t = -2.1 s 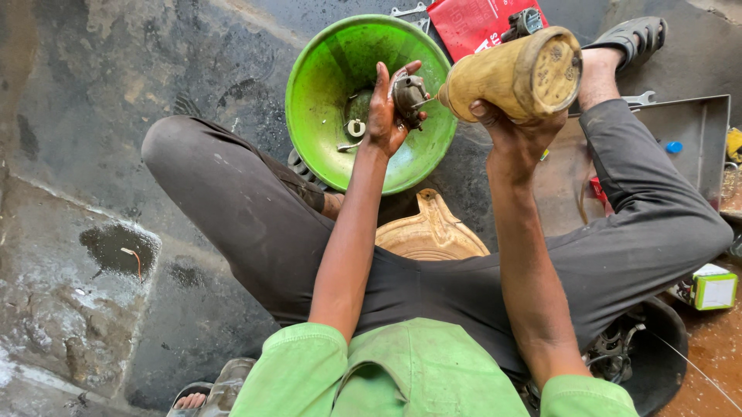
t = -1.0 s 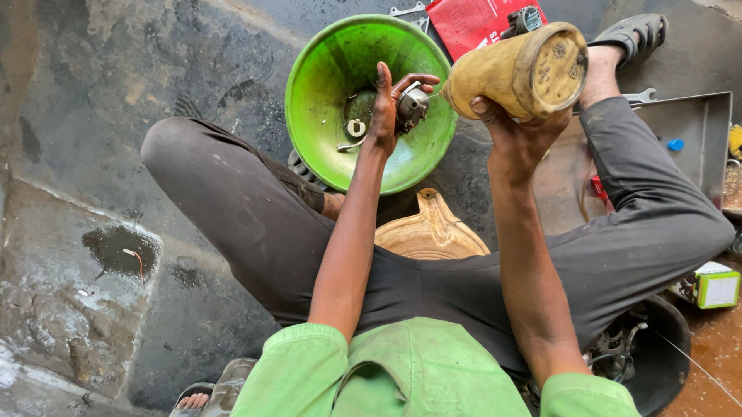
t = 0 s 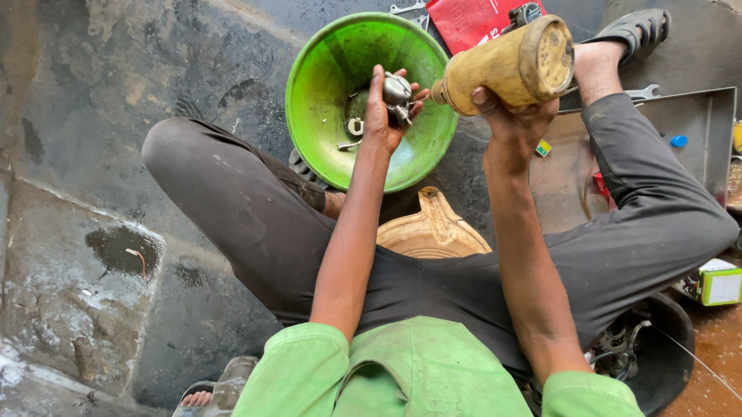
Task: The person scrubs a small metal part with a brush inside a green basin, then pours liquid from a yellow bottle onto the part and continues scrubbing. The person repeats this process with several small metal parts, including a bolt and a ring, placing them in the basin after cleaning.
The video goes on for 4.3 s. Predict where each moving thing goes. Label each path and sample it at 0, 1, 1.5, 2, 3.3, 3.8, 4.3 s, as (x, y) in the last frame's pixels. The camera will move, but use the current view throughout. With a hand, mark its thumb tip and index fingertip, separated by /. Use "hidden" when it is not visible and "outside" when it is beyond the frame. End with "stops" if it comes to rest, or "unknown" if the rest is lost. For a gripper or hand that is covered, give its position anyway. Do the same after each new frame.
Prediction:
yellow squeeze bottle: (507, 68) (501, 76) (531, 68) (519, 78) (476, 174) (462, 189) (453, 190)
metal carburetor bowl: (397, 94) (388, 98) (412, 81) (419, 84) (406, 55) (396, 45) (405, 103)
left hand: (373, 69)/(403, 71) (358, 96)/(406, 92) (395, 76)/(400, 65) (393, 68)/(425, 84) (420, 80)/outside (402, 87)/outside (413, 105)/(383, 79)
right hand: (473, 90)/(517, 58) (463, 99)/(506, 68) (506, 79)/(545, 55) (476, 95)/(525, 67) (470, 171)/(510, 155) (454, 189)/(484, 161) (466, 125)/(475, 112)

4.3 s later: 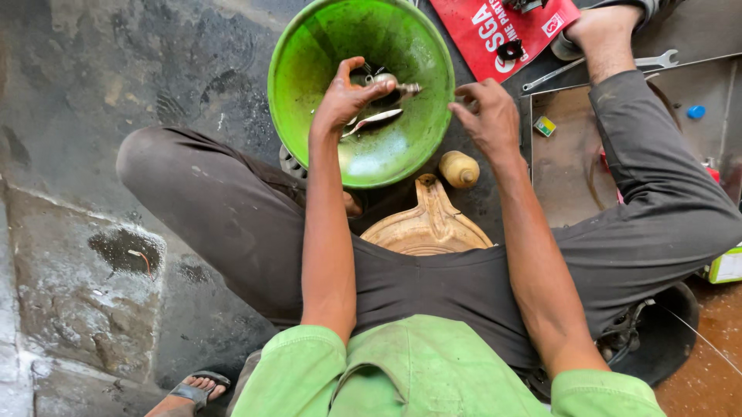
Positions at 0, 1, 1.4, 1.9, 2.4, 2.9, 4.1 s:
metal carburetor bowl: (385, 86) (480, 4) outside outside stops
bunch of small screws: hidden hidden hidden hidden hidden (361, 51) (348, 60)
left hand: (393, 90)/(360, 58) (337, 49)/(335, 57) (338, 53)/(331, 53) (347, 53)/(346, 44) (368, 51)/(355, 48) (344, 31)/(360, 43) (338, 44)/(348, 67)
right hand: (452, 109)/(462, 94) (487, 34)/(482, 48) (478, 13)/(481, 15) (420, 38)/(426, 29) (384, 48)/(385, 37) (373, 39)/(376, 32) (353, 41)/(354, 36)

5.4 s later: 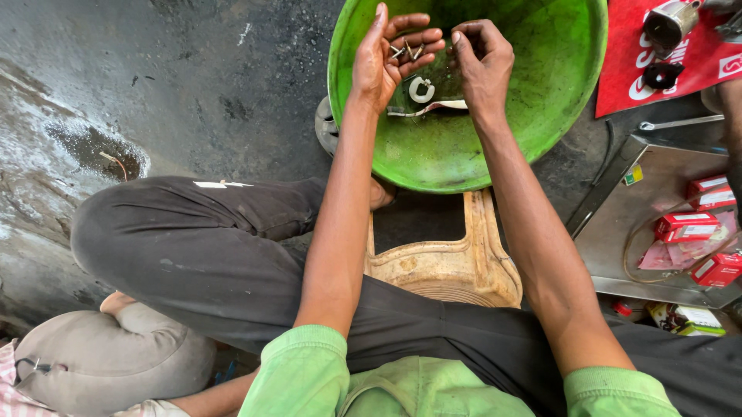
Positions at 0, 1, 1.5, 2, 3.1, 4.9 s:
bunch of small screws: (407, 52) (402, 32) (385, 35) (397, 39) (408, 46) (399, 65)
white and pink toothbrush: (431, 108) (431, 108) (431, 108) (437, 109) (448, 95) (380, 176)
left hand: (377, 10)/(420, 22) (397, 19)/outside (372, 9)/(396, 3) (392, 15)/(408, 11) (394, 23)/(426, 17) (395, 67)/(404, 48)
right hand: (456, 34)/(456, 34) (411, 82)/(411, 77) (411, 68)/(418, 61) (435, 125)/(433, 114) (428, 118)/(424, 110) (476, 156)/(486, 155)

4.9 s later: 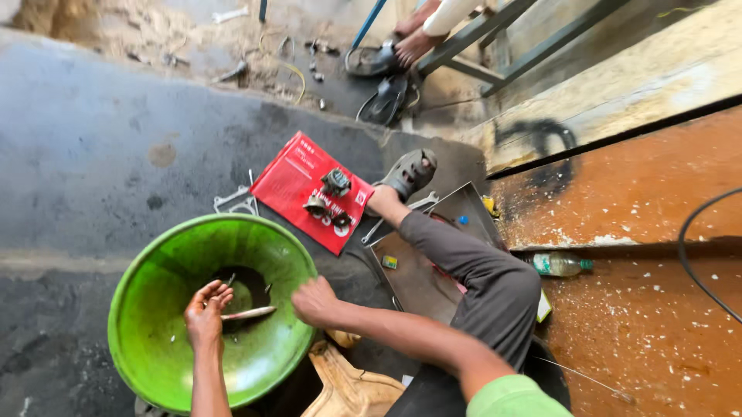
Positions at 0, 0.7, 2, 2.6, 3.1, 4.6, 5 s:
yellow squeeze bottle: (342, 337) (332, 266) (312, 267) (316, 261) (317, 258) (339, 240) (336, 244)
bunch of small screws: (220, 290) hidden (261, 289) (270, 263) (268, 270) (263, 264) (259, 259)
left hand: (218, 292)/(219, 280) (243, 291)/(244, 279) (252, 266)/(263, 256) (258, 251)/(266, 241) (241, 249)/(265, 260) (260, 264)/(267, 241) (263, 261)/(265, 240)
right hand: (301, 304)/(307, 299) (338, 257)/(333, 264) (294, 282)/(314, 241) (305, 271)/(324, 231) (301, 269)/(326, 227) (318, 254)/(346, 214) (315, 257)/(340, 216)

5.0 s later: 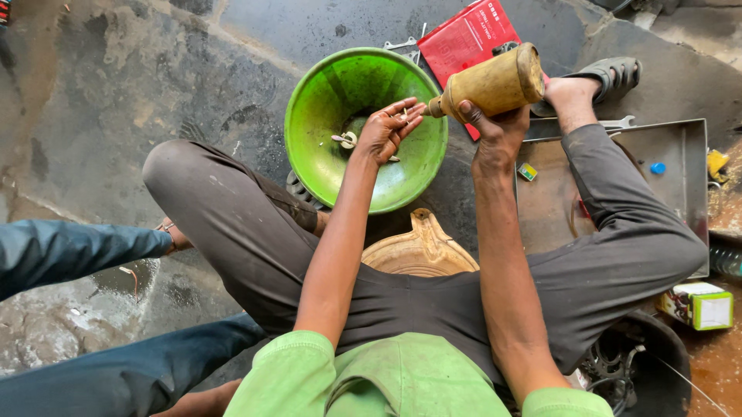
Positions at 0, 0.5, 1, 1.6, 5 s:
yellow squeeze bottle: (492, 85) (492, 88) (486, 92) (506, 100) (492, 172)
right hand: (461, 104)/(503, 74) (471, 103)/(500, 76) (464, 106)/(494, 79) (509, 100)/(492, 94) (533, 152)/(537, 135)

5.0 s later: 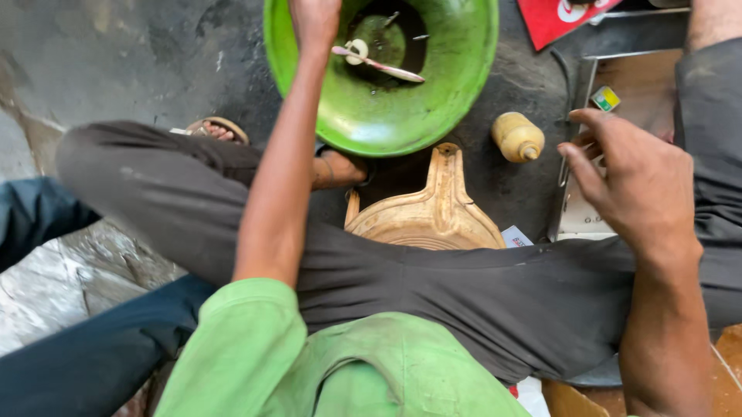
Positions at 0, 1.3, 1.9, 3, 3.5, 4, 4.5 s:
yellow squeeze bottle: (517, 137) (517, 137) (560, 50) (484, 91) (497, 79) (523, 74) (541, 130)
tiny metal pin: hidden hidden (392, 60) (397, 74) (394, 77) (396, 74) hidden
right hand: (565, 149)/(580, 119) (548, 122)/(561, 99) (580, 46)/(546, 41) (445, 125)/(516, 67) (461, 111)/(534, 47) (535, 93)/(542, 47) (560, 121)/(546, 102)

